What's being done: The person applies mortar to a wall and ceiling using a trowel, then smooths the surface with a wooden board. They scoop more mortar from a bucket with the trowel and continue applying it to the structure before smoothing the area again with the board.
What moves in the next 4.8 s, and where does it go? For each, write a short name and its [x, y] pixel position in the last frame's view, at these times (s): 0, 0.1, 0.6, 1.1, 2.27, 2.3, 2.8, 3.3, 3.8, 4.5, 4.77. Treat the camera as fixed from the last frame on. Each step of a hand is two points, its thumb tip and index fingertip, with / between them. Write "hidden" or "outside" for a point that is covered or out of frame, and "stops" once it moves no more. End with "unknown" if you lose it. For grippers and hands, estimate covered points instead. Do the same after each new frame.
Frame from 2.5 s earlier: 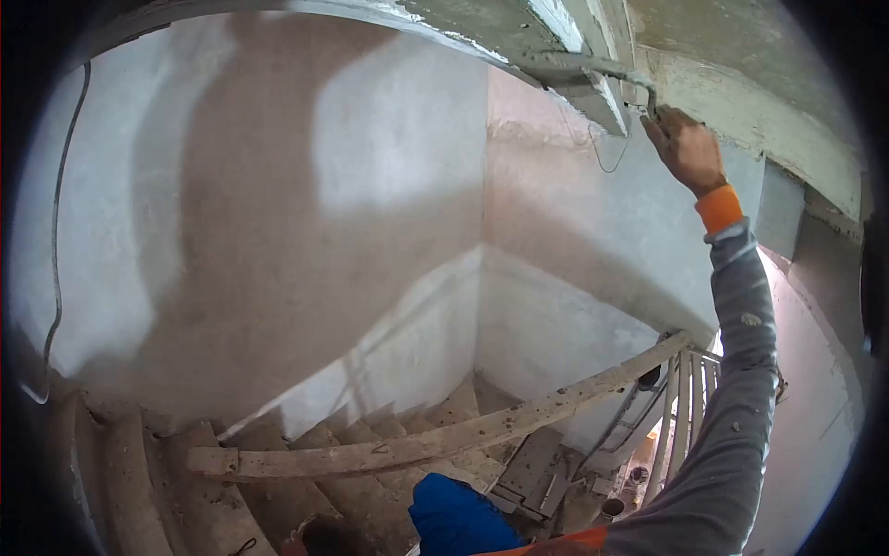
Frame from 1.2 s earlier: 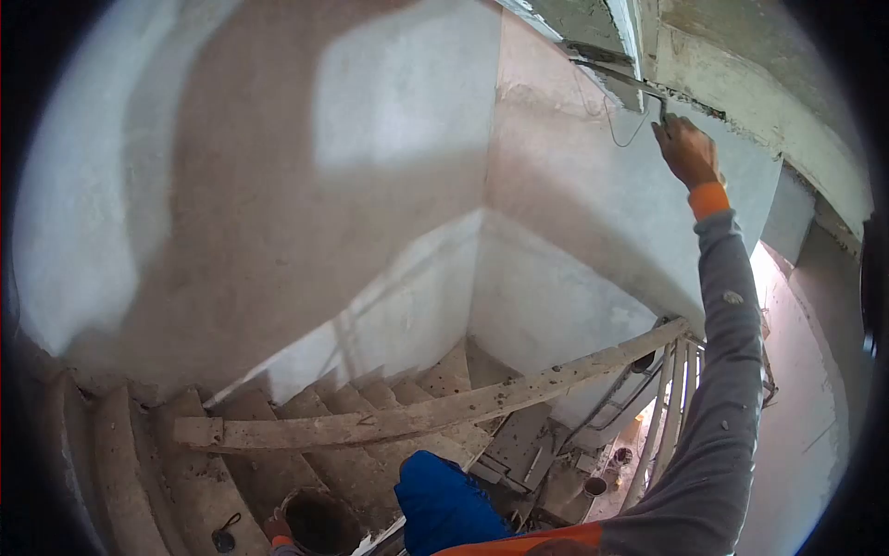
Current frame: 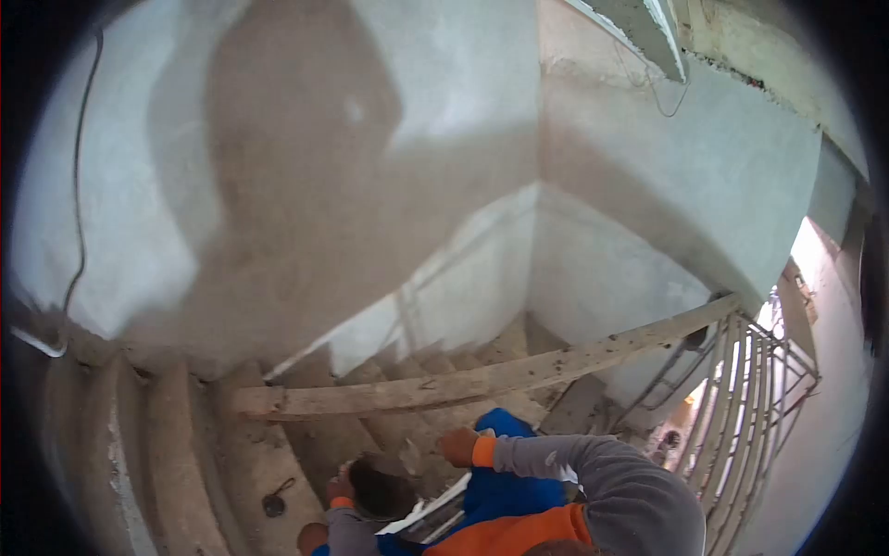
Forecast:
metal mortar trowel: [414, 453] [408, 464] [382, 488] [386, 479] [657, 52] [656, 50] [642, 35] [641, 29] [637, 23] [642, 24] [654, 47]
left hand: [343, 466]/[345, 481] [346, 466]/[344, 482] [347, 469]/[343, 481] [324, 466]/[334, 484] stops
right hand: [451, 456]/[451, 452] [436, 465]/[436, 461] [403, 494]/[402, 490] [415, 484]/[408, 471] [685, 92]/[694, 87] [682, 88]/[691, 84] [672, 68]/[681, 66] [667, 63]/[680, 59] [665, 57]/[676, 52] [676, 67]/[689, 63] [688, 92]/[698, 88]

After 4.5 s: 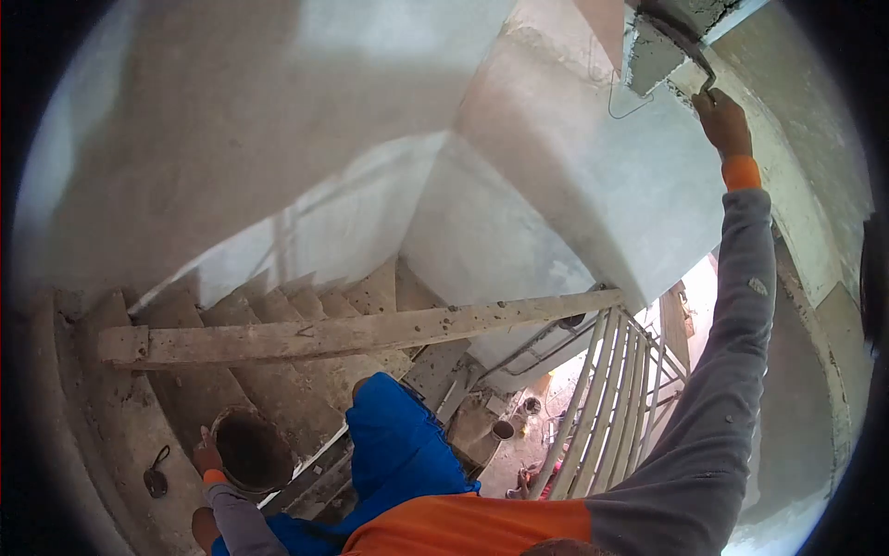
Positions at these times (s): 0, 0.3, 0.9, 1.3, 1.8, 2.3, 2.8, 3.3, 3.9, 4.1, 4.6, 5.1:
metal mortar trowel: [686, 46] [680, 67] [694, 54] [680, 52] [693, 47] [675, 53] [679, 55] [706, 35] [364, 349] [293, 430] [265, 457] [258, 442]
left hand: [204, 426]/[211, 448] [203, 428]/[208, 449] [206, 431]/[209, 450] [208, 433]/[211, 451] [201, 431]/[208, 455] [203, 432]/[208, 449] [200, 431]/[210, 455] [202, 429]/[208, 448] [221, 430]/[216, 446] [218, 427]/[218, 449] [220, 434]/[220, 453] [202, 429]/[208, 446]
right hand: [698, 94]/[706, 97] [693, 117]/[700, 118] [708, 117]/[714, 116] [690, 94]/[697, 98] [702, 98]/[711, 98] [682, 95]/[690, 96] [688, 108]/[695, 109] [721, 84]/[727, 86] [446, 388]/[433, 377] [337, 433]/[334, 427] [290, 455]/[289, 450] [299, 440]/[310, 432]

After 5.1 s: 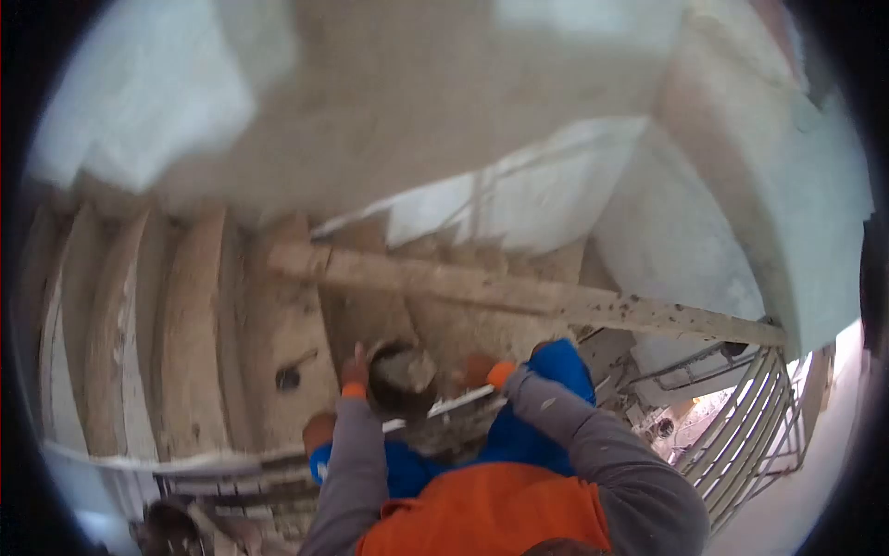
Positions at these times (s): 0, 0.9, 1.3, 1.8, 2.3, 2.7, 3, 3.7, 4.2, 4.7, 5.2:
metal mortar trowel: [414, 371] [752, 127] hidden hidden hidden hidden hidden hidden hidden hidden hidden
right hand: [455, 379]/[468, 376] [780, 198]/[785, 186] unknown

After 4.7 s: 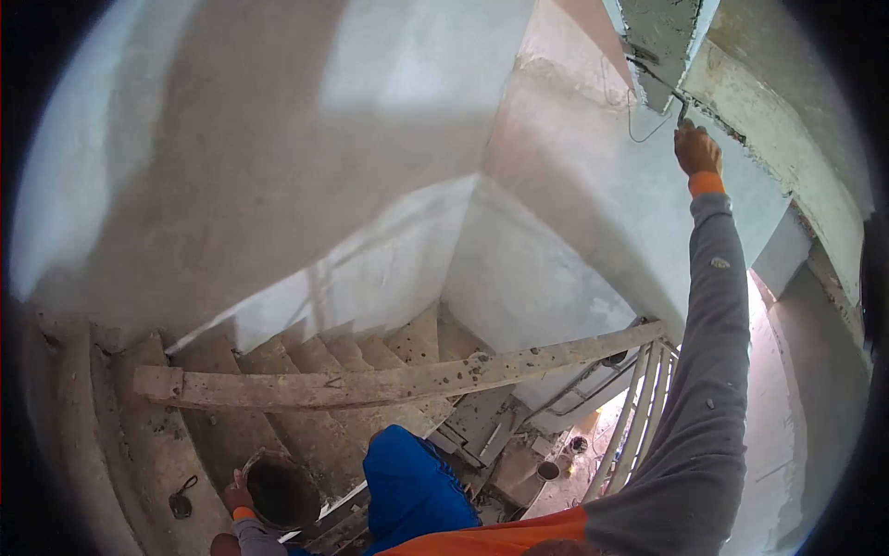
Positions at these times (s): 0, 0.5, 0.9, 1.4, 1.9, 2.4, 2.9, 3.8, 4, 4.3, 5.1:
metal mortar trowel: [663, 82] [675, 77] [665, 66] [683, 59] [679, 67] [691, 81] [738, 43] [721, 85] [724, 70] [708, 47] [668, 65]
right hand: [678, 129]/[686, 126] [696, 124]/[705, 123] [685, 107]/[690, 107] [703, 115]/[712, 107] [704, 111]/[712, 109] [722, 145]/[729, 134] [771, 137]/[776, 118] [757, 151]/[764, 147] [756, 141]/[762, 133] [741, 130]/[747, 114] [694, 113]/[700, 108]

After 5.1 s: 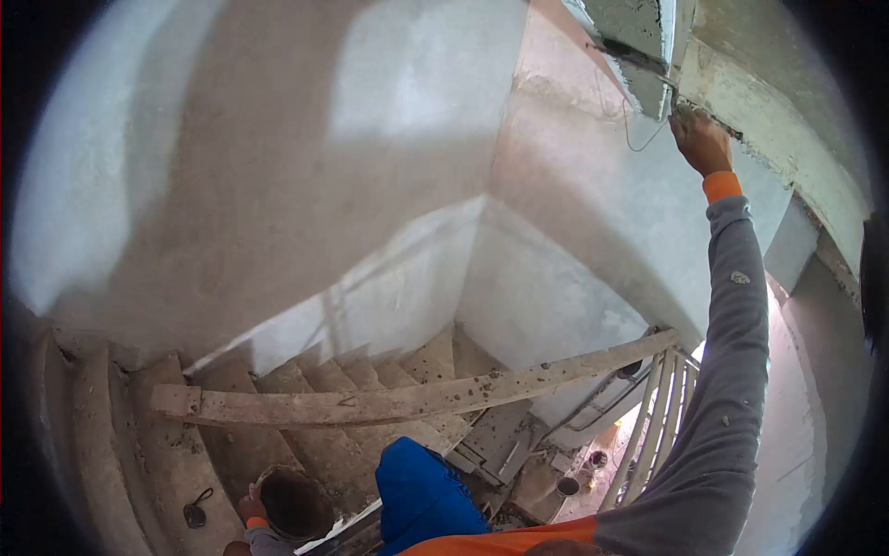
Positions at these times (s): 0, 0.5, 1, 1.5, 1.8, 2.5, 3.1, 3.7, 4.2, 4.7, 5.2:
metal mortar trowel: [645, 72] [661, 66] [649, 75] [645, 68] [650, 80] [666, 89] [695, 23] [688, 45] [662, 21] [749, 60] [750, 70]
right hand: [674, 117]/[680, 111] [687, 119]/[697, 115] [670, 124]/[678, 121] [670, 116]/[678, 113] [671, 121]/[681, 120] [697, 135]/[706, 132] [746, 118]/[752, 103] [742, 135]/[752, 122] [721, 121]/[728, 103] [771, 155]/[778, 141] [769, 166]/[774, 160]

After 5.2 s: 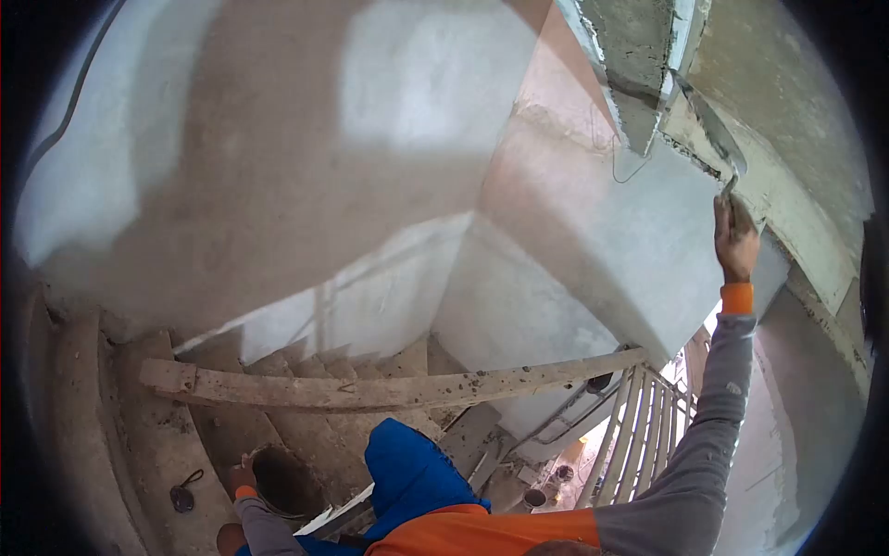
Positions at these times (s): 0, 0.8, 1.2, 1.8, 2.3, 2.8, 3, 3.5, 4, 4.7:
metal mortar trowel: [718, 135] [317, 473] [293, 478] [294, 499] [305, 483] [342, 421] [424, 344] [640, 97] [678, 106] [673, 73]
left hand: [246, 454]/[245, 471] [255, 459]/[254, 478] [257, 462]/[255, 478] [251, 463]/[250, 480] [227, 458]/[243, 481] [229, 454]/[241, 472] [233, 453]/[246, 471] [236, 455]/[246, 476] [239, 454]/[244, 475] [248, 447]/[251, 467]
right hand: [722, 199]/[728, 196] [349, 474]/[352, 470] [315, 488]/[317, 484] [324, 498]/[320, 492] [345, 495]/[332, 476] [383, 449]/[384, 427] [470, 396]/[467, 371] [673, 175]/[679, 166] [711, 182]/[719, 182] [710, 152]/[724, 156]

